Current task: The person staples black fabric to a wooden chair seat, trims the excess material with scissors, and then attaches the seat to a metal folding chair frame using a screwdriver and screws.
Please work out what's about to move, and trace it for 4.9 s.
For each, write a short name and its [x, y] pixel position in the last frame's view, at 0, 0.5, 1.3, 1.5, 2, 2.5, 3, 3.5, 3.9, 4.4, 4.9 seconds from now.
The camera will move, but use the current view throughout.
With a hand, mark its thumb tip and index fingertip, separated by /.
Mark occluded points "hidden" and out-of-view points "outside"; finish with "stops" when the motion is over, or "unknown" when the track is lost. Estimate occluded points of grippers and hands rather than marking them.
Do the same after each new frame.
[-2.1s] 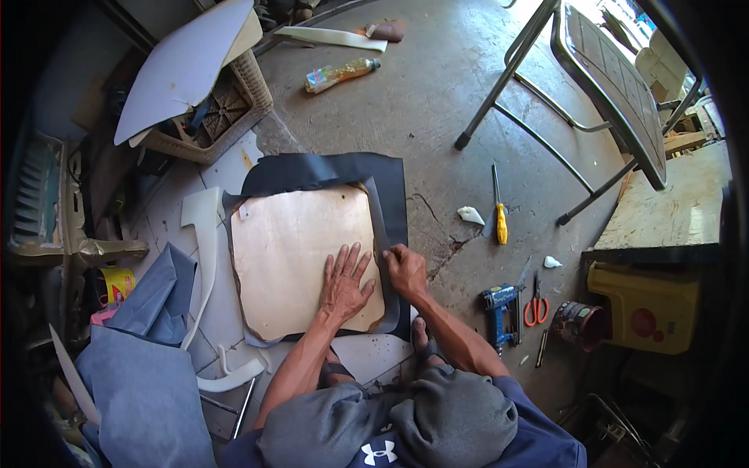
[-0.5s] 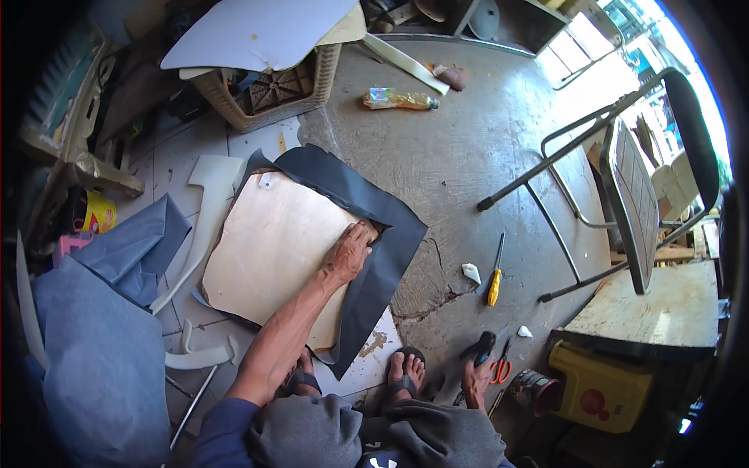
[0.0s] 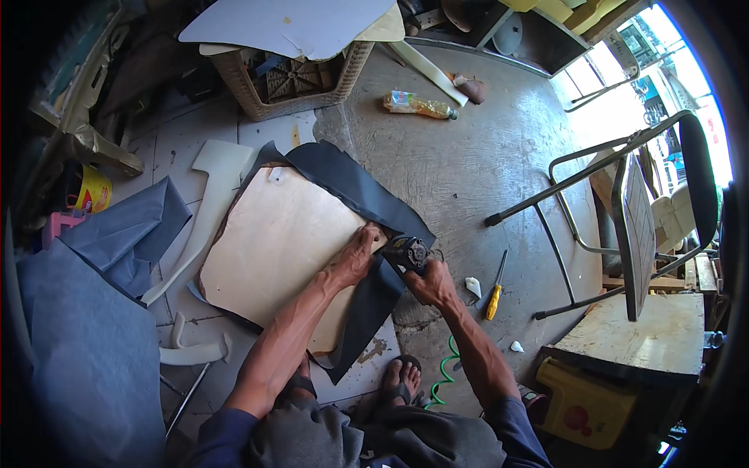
wooden chair seat with black fabric cover: [290, 257] [295, 255] [304, 266] [304, 266] [304, 266] [298, 260] [294, 252] [287, 255] stops
blue pneumatic staple gun: [408, 256] [412, 285] [457, 321] [469, 334] [478, 354] [452, 332] [439, 329] [434, 328] [419, 288] [395, 255] [396, 272]
left hand: [371, 256]/[378, 235] [367, 326]/[347, 314] [419, 341]/[413, 313] [424, 354]/[416, 328] [443, 390]/[443, 360] [386, 296]/[375, 279] [378, 268]/[370, 258] [378, 257]/[377, 245] [368, 250]/[360, 248] [362, 252]/[352, 239] [354, 286]/[347, 284]
right hand: [406, 273]/[417, 274] [411, 302]/[418, 303] [441, 330]/[435, 323] [459, 333]/[448, 320] [485, 339]/[477, 333] [446, 334]/[441, 338] [434, 331]/[430, 339] [430, 328]/[425, 337] [416, 301]/[422, 305] [397, 271]/[412, 273] [396, 288]/[409, 292]

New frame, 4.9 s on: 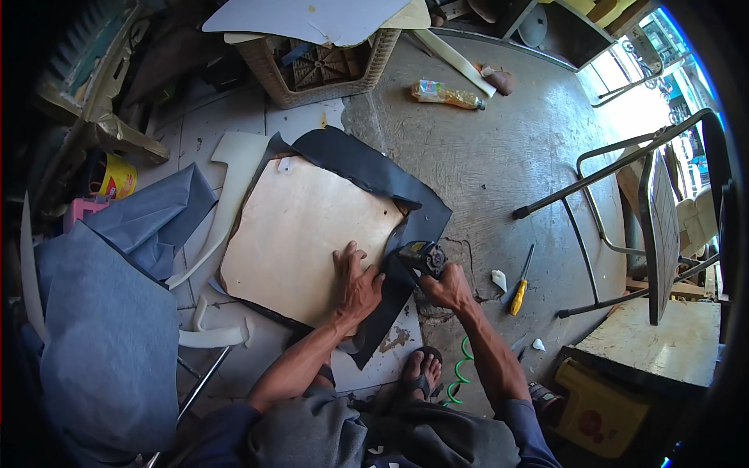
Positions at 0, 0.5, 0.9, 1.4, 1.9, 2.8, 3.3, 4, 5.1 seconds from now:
wooden chair seat with black fabric cover: [309, 241] [309, 242] [309, 242] [308, 243] [316, 239] [351, 230] [334, 263] stops
blue pneumatic staple gun: [423, 261] [405, 276] [394, 296] [377, 314] [470, 317] [478, 377] stops
left hand: [380, 274]/[373, 272] [375, 282]/[368, 280] [367, 296]/[363, 293] [356, 297]/[353, 294] [240, 224]/[228, 222] [379, 235]/[372, 229] [394, 305]/[405, 284] [363, 312]/[399, 299] [384, 320]/[377, 316]
right hand: [421, 278]/[435, 283] [407, 294]/[422, 296] [397, 314]/[403, 296] [386, 331]/[392, 312] [461, 330]/[469, 322] [520, 298]/[502, 279] [400, 301]/[398, 299] [370, 322]/[371, 306] [381, 371]/[379, 359]

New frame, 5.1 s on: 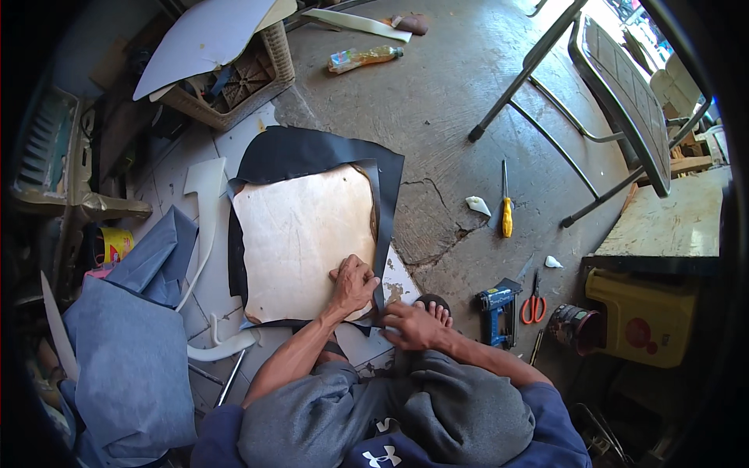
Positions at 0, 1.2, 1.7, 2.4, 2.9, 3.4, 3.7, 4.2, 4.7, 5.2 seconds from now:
wooden chair seat with black fabric cover: [307, 245] [309, 247] [307, 247] [296, 262] [290, 266] [291, 264] [292, 263] [290, 266] stops
blue pneumatic staple gun: [497, 314] [395, 296] [436, 286] [434, 260] [385, 230] [389, 237] [381, 252] [382, 266] [375, 275] [367, 287]
left hand: [376, 282]/[369, 281] [374, 281]/[372, 279] [375, 226]/[364, 224] [377, 237]/[369, 238] [368, 240]/[362, 239] [369, 265]/[360, 266] [363, 262]/[357, 264] [363, 283]/[354, 286] [356, 295]/[350, 294] [350, 298]/[346, 296]
right hand: [388, 332]/[382, 321] [416, 304]/[405, 285] [441, 302]/[446, 288] [442, 281]/[450, 275] [404, 249]/[411, 241] [405, 259]/[419, 255] [399, 270]/[410, 261] [405, 287]/[412, 276] [398, 294]/[397, 278] [391, 303]/[390, 288]

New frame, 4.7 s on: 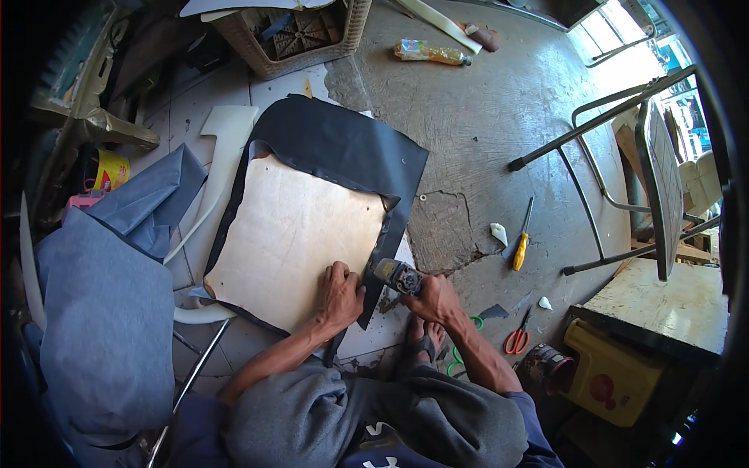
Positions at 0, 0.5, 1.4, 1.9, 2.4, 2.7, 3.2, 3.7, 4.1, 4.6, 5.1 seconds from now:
wooden chair seat with black fabric cover: [297, 243] [296, 243] [293, 245] [289, 234] [296, 227] [296, 228] [292, 226] [287, 219] stops
blue pneumatic staple gun: [398, 278] [386, 289] [374, 312] [490, 301] [496, 328] [496, 328] [496, 328] [502, 313] [399, 275] [395, 272] [392, 278]
left hand: [360, 289]/[355, 286] [354, 290]/[350, 288] [346, 277]/[340, 274] [355, 293]/[372, 274] [346, 312]/[356, 300] [385, 282]/[389, 266] [376, 267]/[374, 264] [366, 260]/[366, 256] [364, 256]/[364, 253] [367, 272]/[365, 261] [367, 263]/[368, 259]
right hand: [406, 299]/[407, 283] [397, 306]/[398, 290] [394, 323]/[393, 306] [480, 311]/[501, 297] [395, 265]/[400, 265] [396, 268]/[401, 267] [465, 296]/[471, 287] [486, 323]/[505, 316] [414, 289]/[425, 283] [411, 291]/[420, 284] [406, 296]/[417, 290]

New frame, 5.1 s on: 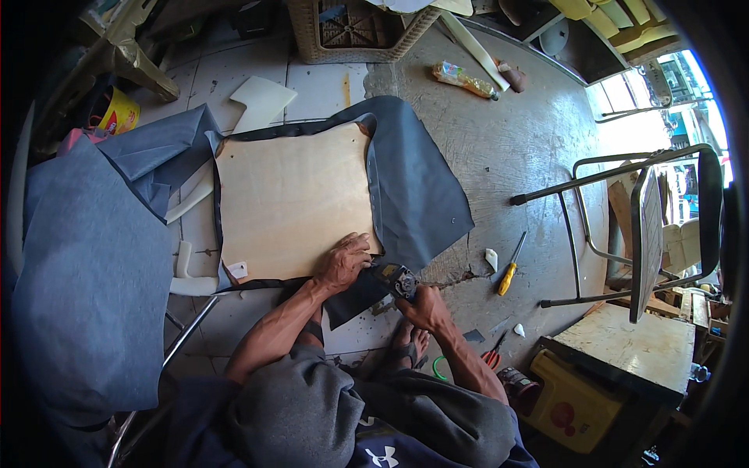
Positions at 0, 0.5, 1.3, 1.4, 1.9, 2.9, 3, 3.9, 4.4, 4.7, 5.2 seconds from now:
wooden chair seat with black fabric cover: [295, 205] [296, 203] [295, 202] [294, 203] [292, 199] [293, 197] [293, 197] [329, 221] [318, 196] [317, 195] [314, 189]
blue pneumatic staple gun: [398, 282] [389, 283] [427, 280] [426, 277] [392, 266] [443, 271] [450, 278] [477, 337] [477, 337] [477, 337] [480, 327]
left hand: [366, 264]/[369, 260] [364, 262]/[367, 260] [383, 253]/[379, 249] [380, 252]/[376, 249] [366, 254]/[367, 252] [367, 251]/[363, 248] [367, 252]/[362, 249] [359, 333]/[346, 324] [377, 276]/[388, 257] [387, 266]/[384, 259] [379, 252]/[377, 249]
right hand: [401, 302]/[409, 298] [390, 301]/[395, 283] [428, 297]/[435, 295] [426, 295]/[434, 294] [403, 281]/[401, 264] [434, 290]/[442, 268] [442, 296]/[454, 274] [421, 250]/[418, 250] [387, 267]/[389, 271] [422, 292]/[422, 284] [462, 331]/[474, 330]

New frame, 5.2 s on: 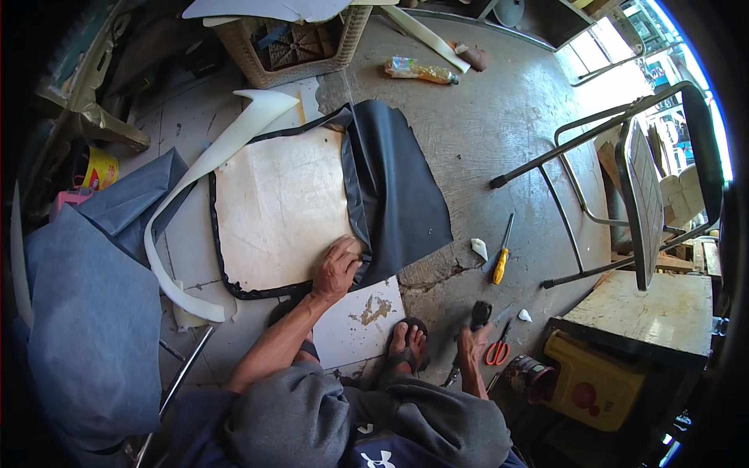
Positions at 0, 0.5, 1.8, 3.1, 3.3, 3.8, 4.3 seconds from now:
wooden chair seat with black fabric cover: [284, 211] [284, 208] [283, 205] [295, 194] stops
blue pneumatic staple gun: [479, 321] [377, 273] [380, 264] [407, 272] [391, 260] [399, 265] [390, 253]
left hand: [360, 262]/[357, 258] [355, 260]/[357, 253] [351, 260]/[348, 258] [362, 253]/[360, 251] [363, 252]/[359, 251] [361, 250]/[360, 245] [362, 244]/[363, 241]
right hand: [462, 327]/[475, 324] [388, 291]/[392, 278] [393, 275]/[392, 260] [403, 289]/[411, 287] [392, 278]/[397, 268] [396, 281]/[404, 281] [387, 270]/[396, 271]

